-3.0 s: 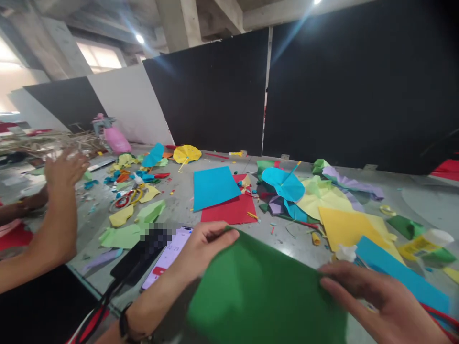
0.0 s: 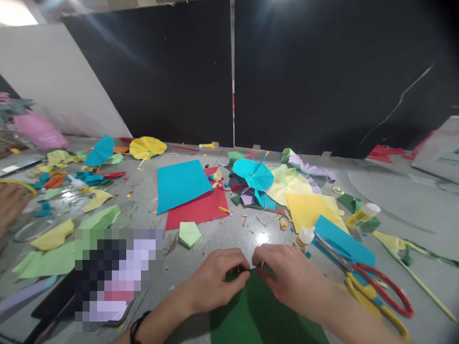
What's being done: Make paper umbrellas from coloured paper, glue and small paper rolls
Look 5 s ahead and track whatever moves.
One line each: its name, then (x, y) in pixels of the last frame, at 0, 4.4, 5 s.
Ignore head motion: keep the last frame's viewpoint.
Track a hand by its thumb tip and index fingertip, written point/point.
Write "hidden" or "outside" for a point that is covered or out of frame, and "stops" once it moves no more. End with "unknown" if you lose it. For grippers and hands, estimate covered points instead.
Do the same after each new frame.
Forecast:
dark green paper sheet: (258, 313) (250, 227) (258, 237)
left hand: (246, 275)/(248, 282) (227, 221)/(216, 227) (228, 225)/(218, 228)

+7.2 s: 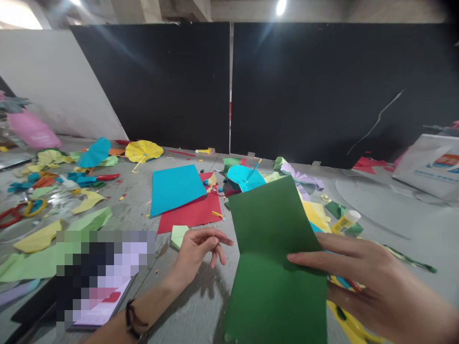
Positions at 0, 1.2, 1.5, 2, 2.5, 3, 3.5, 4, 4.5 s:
dark green paper sheet: (276, 258) (262, 273) (269, 251) (266, 257) (264, 261) (262, 264) (259, 274) (259, 276) (265, 265)
left hand: (224, 237)/(226, 241) (227, 239)/(230, 238) (232, 244)/(233, 244) (218, 227)/(224, 243) (227, 241)/(233, 243) (229, 237)/(232, 242) (230, 241)/(238, 246) (225, 238)/(229, 222) (236, 263)/(242, 249)
right hand: (326, 265)/(290, 259) (289, 304)/(285, 281) (294, 268)/(289, 287) (291, 273)/(285, 275) (291, 275)/(285, 279) (289, 281)/(284, 282) (287, 289)/(284, 284) (290, 289)/(287, 286) (297, 285)/(286, 282)

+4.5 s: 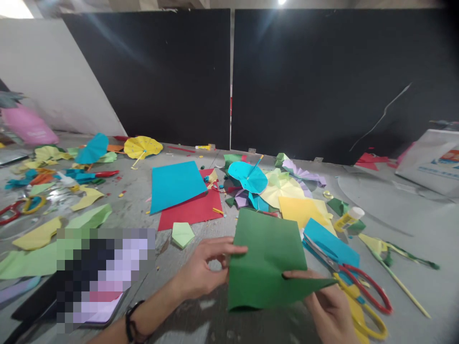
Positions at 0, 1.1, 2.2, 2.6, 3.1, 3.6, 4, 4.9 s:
dark green paper sheet: (268, 263) (248, 230) (253, 269) (260, 291) (264, 302) (255, 303) (255, 300) (251, 305)
left hand: (238, 261)/(245, 247) (218, 225)/(216, 230) (223, 233)/(226, 232) (234, 253)/(237, 259) (245, 278)/(250, 268) (251, 269)/(240, 278) (248, 261)/(239, 269) (249, 262)/(240, 267)
right hand: (301, 284)/(289, 279) (291, 280)/(297, 285) (295, 280)/(308, 292) (294, 280)/(300, 286) (280, 289)/(272, 275) (266, 298)/(267, 301) (269, 293)/(271, 296) (272, 295)/(271, 298)

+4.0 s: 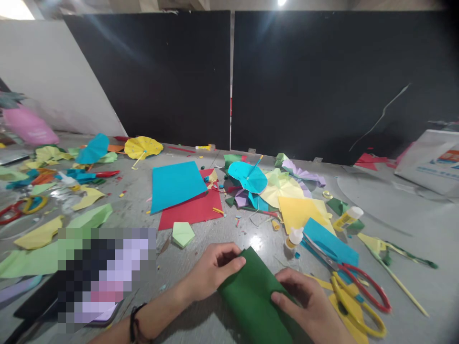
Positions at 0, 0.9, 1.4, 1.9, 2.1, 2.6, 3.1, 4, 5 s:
dark green paper sheet: (255, 298) (251, 304) (250, 301) (253, 280) (253, 280) (253, 279) (248, 284) (247, 283) (245, 277)
left hand: (248, 260)/(239, 268) (249, 261)/(240, 266) (245, 255)/(235, 266) (234, 240)/(227, 251) (234, 240)/(227, 251) (233, 240)/(227, 253) (230, 245)/(226, 258) (229, 245)/(230, 251) (230, 289)/(233, 253)
right hand: (269, 291)/(271, 294) (272, 293)/(270, 297) (272, 292)/(272, 293) (280, 277)/(285, 288) (282, 276)/(286, 290) (281, 274)/(287, 289) (269, 275)/(279, 297) (271, 274)/(276, 291) (250, 338)/(241, 310)

